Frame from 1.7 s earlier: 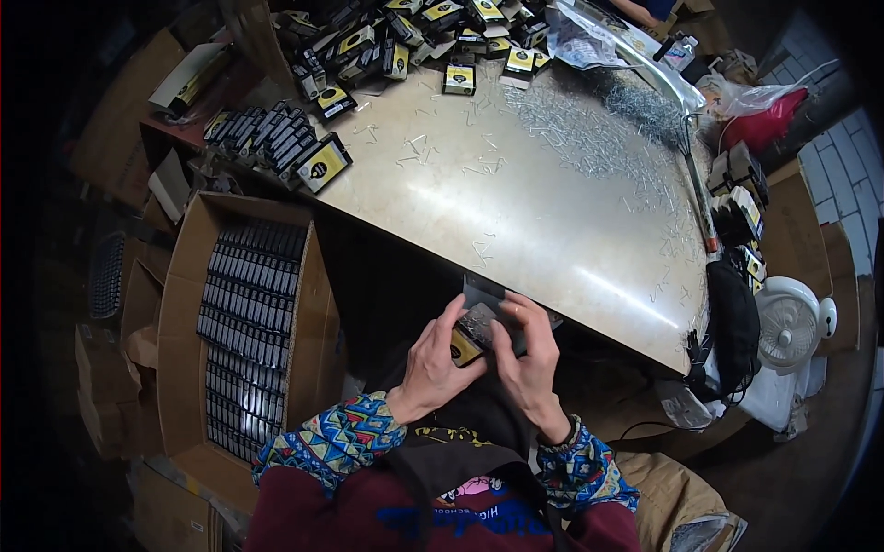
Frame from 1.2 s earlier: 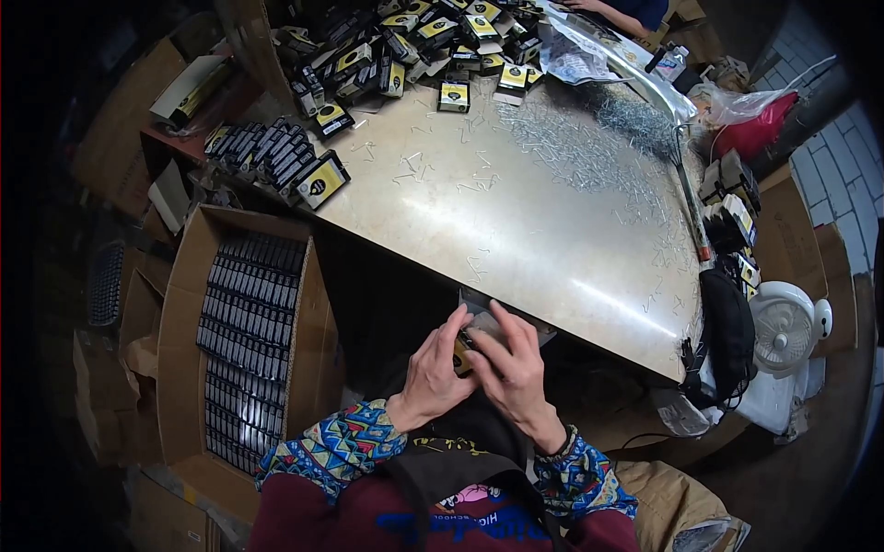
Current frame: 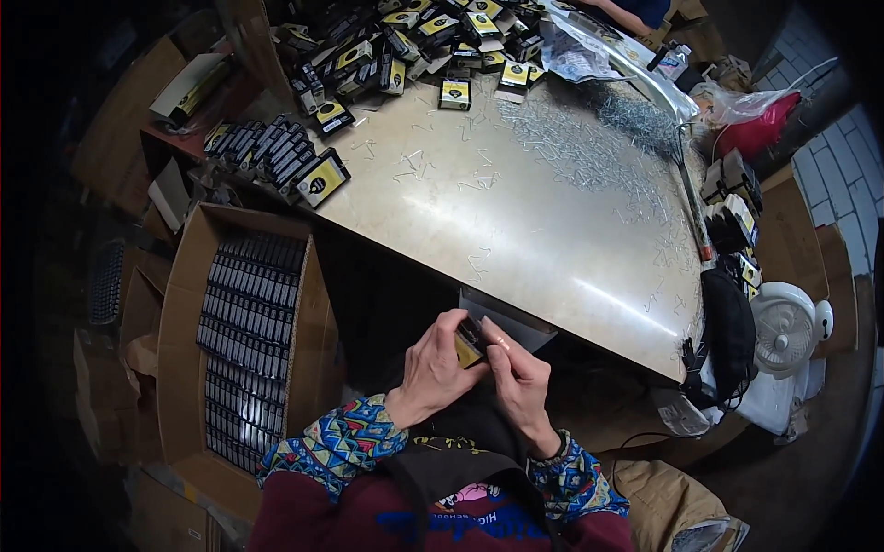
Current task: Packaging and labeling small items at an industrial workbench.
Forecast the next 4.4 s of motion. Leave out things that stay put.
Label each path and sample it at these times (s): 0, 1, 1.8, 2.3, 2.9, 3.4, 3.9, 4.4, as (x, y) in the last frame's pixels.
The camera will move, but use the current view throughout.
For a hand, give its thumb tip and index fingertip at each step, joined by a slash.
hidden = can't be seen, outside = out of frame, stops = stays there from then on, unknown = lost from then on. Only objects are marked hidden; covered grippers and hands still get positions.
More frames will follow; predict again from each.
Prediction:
right hand: (482, 349)/(485, 327) (496, 333)/(494, 317) (488, 337)/(482, 319) (494, 330)/(484, 324) (476, 345)/(478, 325) (482, 347)/(483, 331) (484, 341)/(483, 329) (481, 336)/(482, 321)

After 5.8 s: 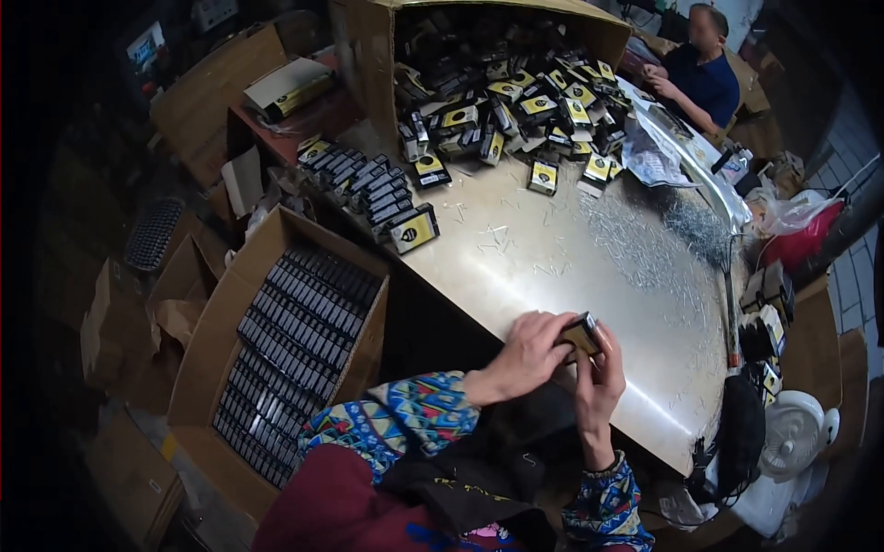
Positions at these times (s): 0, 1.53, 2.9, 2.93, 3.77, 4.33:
small black and yellow box: (581, 338) (435, 221) stops
small black and yellow box: (543, 177) (457, 368) (473, 441) (465, 441) (518, 420) (531, 395)
bunch of metal paper clips: hidden (599, 348) (476, 438) (468, 438) (520, 415) (539, 386)
left hand: (562, 345)/(564, 315) (452, 330)/(465, 333) (468, 456)/(472, 420) (465, 456)/(471, 420) (526, 444)/(522, 378) (527, 414)/(526, 365)
right hand: (584, 353)/(597, 329) (614, 327)/(621, 305) (486, 463)/(482, 437) (487, 463)/(485, 436) (544, 412)/(542, 402) (572, 396)/(577, 382)

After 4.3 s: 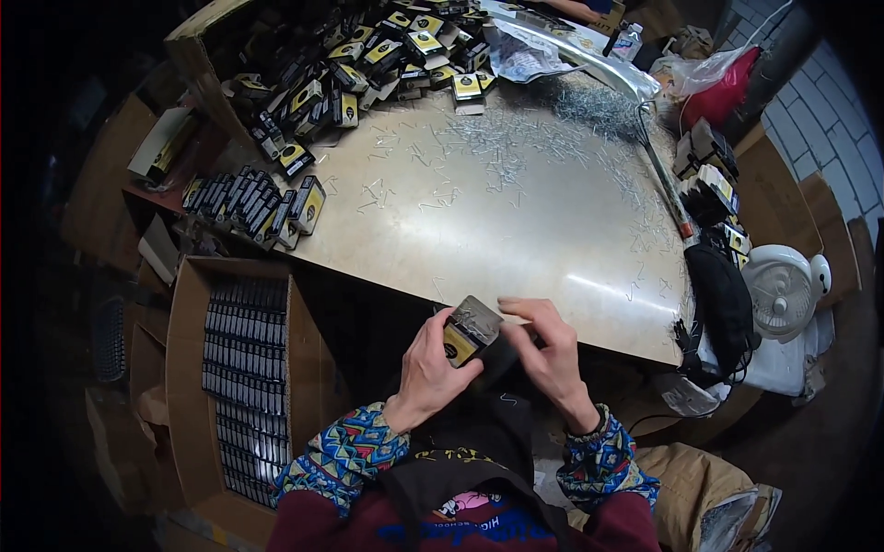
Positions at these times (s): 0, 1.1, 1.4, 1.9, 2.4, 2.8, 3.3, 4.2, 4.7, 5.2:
small black and yellow box: (466, 337) (457, 340) (460, 341) (460, 344) (459, 351) (535, 276) (335, 214) (320, 219) stops
small black and yellow box: (293, 157) (293, 157) (293, 157) (293, 157) (293, 157) (293, 157) (293, 157) (314, 164) (416, 393) (452, 415)
bunch of metal paper clips: hidden hidden hidden hidden hidden hidden hidden (535, 240) (514, 248) (457, 359)
left hand: (475, 357)/(450, 308) (475, 353)/(441, 298) (476, 356)/(450, 310) (470, 356)/(451, 318) (473, 356)/(451, 329) (487, 335)/(454, 276) (331, 192)/(325, 174) (311, 132)/(313, 145) (413, 373)/(420, 363) (450, 395)/(454, 386)
right hand: (504, 324)/(503, 307) (486, 343)/(486, 324) (475, 348)/(475, 323) (473, 343)/(472, 326) (475, 358)/(468, 341) (564, 290)/(564, 260) (495, 244)/(485, 220) (544, 244)/(543, 220) (501, 238)/(503, 210) (459, 340)/(465, 306)

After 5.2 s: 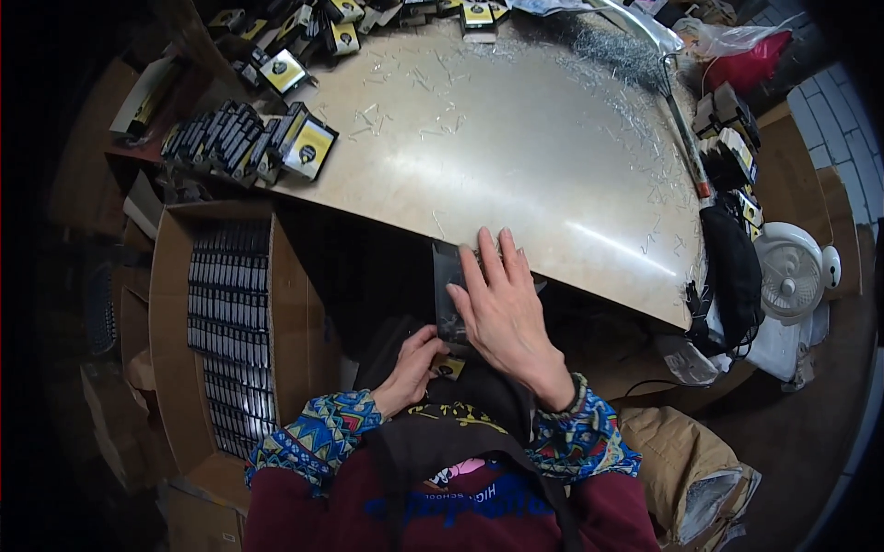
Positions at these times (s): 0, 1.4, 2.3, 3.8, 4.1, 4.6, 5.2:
small black and yellow box: (447, 366) (451, 323) (446, 308) (481, 276) (516, 213) (332, 126) (332, 126)
small black and yellow box: (283, 72) (283, 72) (283, 72) (283, 72) (283, 72) (290, 94) (329, 92)
left hand: (446, 344)/(450, 335) (467, 347)/(443, 275) (462, 332)/(438, 268) (487, 292)/(466, 236) (511, 225)/(501, 182) (269, 101)/(306, 73) (339, 99)/(338, 77)
right hand: (460, 285)/(469, 247) (490, 307)/(488, 298) (487, 292)/(493, 289) (515, 276)/(516, 254) (554, 220)/(559, 194) (471, 84)/(472, 63) (595, 171)/(596, 154)

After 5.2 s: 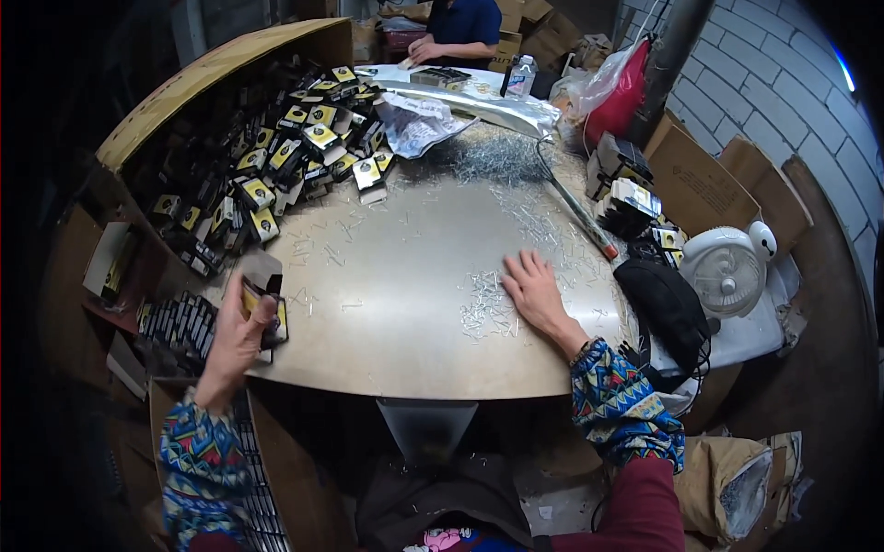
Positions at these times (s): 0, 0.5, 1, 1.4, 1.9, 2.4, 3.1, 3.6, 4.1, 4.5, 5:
small black and yellow box: (258, 295) (415, 476) (432, 485) (423, 477) (414, 481) (406, 460) (393, 445) (402, 442) (402, 439) (301, 326) (291, 322)
bunch of metal paper clips: (488, 305) (445, 319) (414, 439) (427, 466) (420, 457) (411, 447) (398, 433) hidden hidden hidden hidden
left hand: (267, 302)/(263, 275) (413, 464)/(411, 453) (429, 472)/(425, 458) (441, 484)/(413, 456) (431, 488)/(405, 452) (432, 467)/(392, 432) (416, 447)/(382, 426) (418, 447)/(386, 417) (421, 440)/(392, 416) (304, 291)/(282, 258) (266, 227)/(258, 228)
right hand: (501, 282)/(499, 265) (425, 322)/(422, 296) (427, 429)/(413, 400) (442, 474)/(423, 462) (413, 472)/(411, 462) (414, 447)/(412, 436) (416, 445)/(405, 426) (413, 441)/(408, 426) (414, 442)/(407, 431) (514, 322)/(510, 301) (471, 232)/(476, 213)

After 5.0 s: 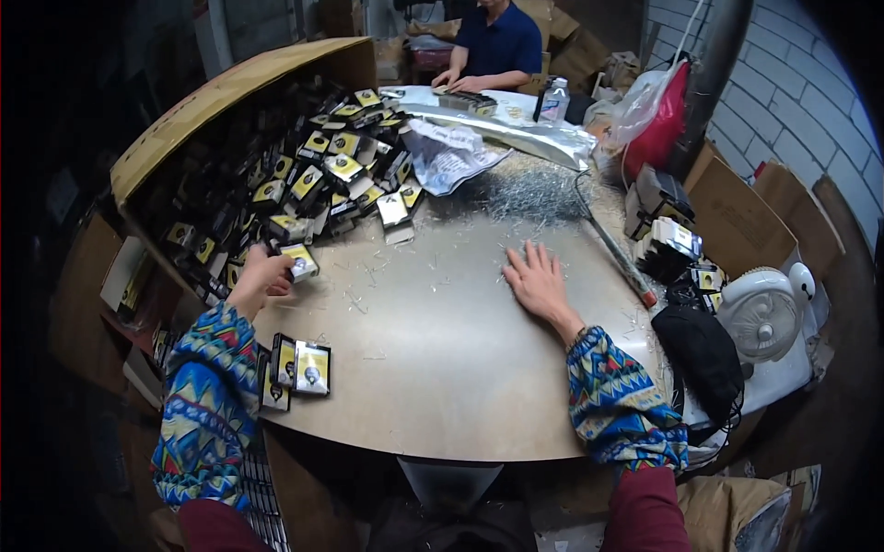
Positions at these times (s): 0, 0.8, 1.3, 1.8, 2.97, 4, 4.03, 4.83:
small black and yellow box: hidden (422, 512) (451, 525) (445, 519) (428, 486) stops
bunch of metal paper clips: (532, 273) (465, 384) (442, 504) (448, 507) (432, 477) (424, 472) (423, 471) hidden
left hand: (291, 256)/(283, 255) (415, 500)/(418, 492) (440, 512)/(444, 502) (461, 522)/(436, 501) (445, 497)/(406, 457) (445, 491)/(396, 453) (444, 490)/(395, 454) (448, 487)/(402, 464)
right hand: (510, 273)/(516, 252) (453, 396)/(469, 359) (474, 484)/(460, 459) (461, 513)/(444, 496) (454, 475)/(455, 463) (443, 492)/(440, 471) (442, 491)/(439, 469) (431, 479)/(429, 466)

